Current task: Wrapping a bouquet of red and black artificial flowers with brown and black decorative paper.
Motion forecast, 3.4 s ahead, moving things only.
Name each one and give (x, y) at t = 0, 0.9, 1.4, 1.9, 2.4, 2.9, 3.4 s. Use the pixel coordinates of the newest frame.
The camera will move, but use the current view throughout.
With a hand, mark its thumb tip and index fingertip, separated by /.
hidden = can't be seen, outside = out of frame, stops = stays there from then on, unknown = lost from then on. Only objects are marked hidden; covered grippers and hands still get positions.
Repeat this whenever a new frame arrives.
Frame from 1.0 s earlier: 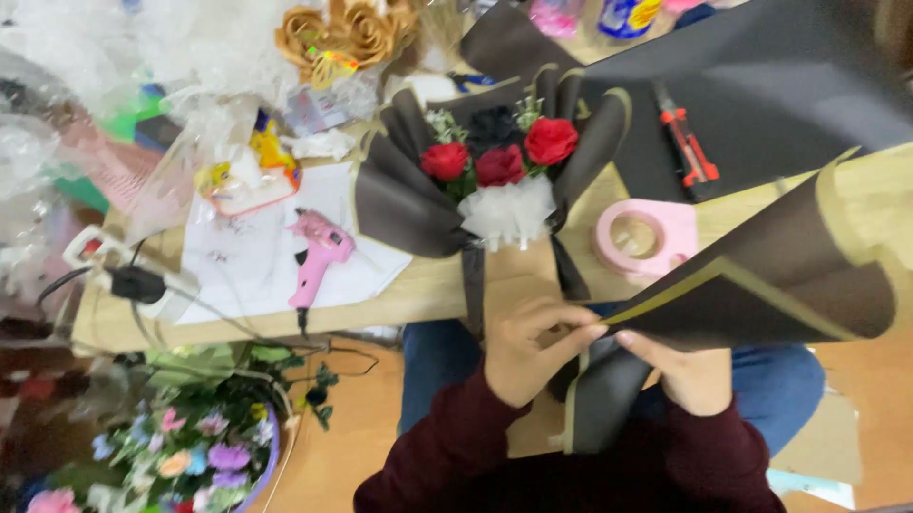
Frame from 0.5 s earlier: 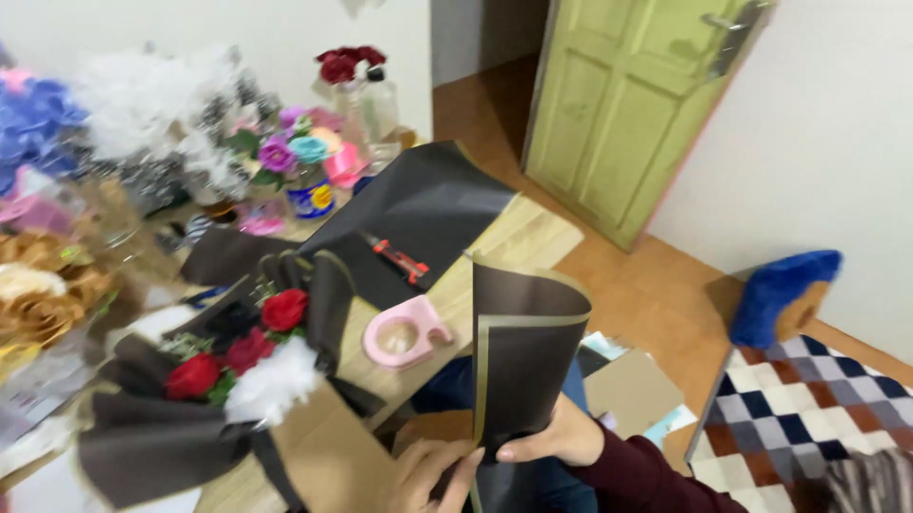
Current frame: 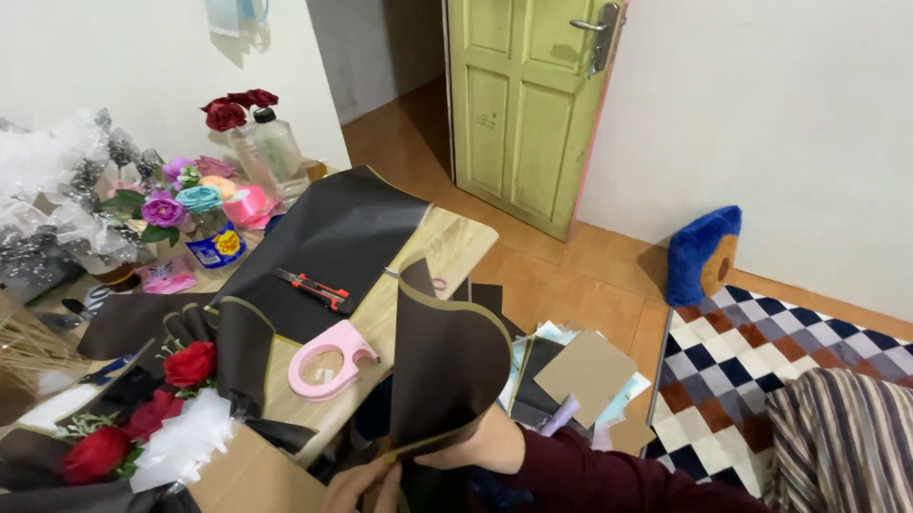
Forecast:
folded dark brown wrapping paper with gold edge: (437, 388) (549, 410) (534, 418) (532, 425) (527, 424) (439, 393) (270, 436)
left hand: (397, 470)/(395, 456) (518, 447)/(520, 445) (510, 453)/(489, 433) (521, 461)/(509, 452) (524, 463)/(482, 414) (437, 459)/(391, 439) (304, 462)/(282, 484)
right hand: (433, 489)/(425, 461) (527, 446)/(519, 410) (517, 458)/(512, 437) (521, 465)/(520, 447) (526, 465)/(508, 436) (457, 455)/(442, 393) outside/(417, 484)

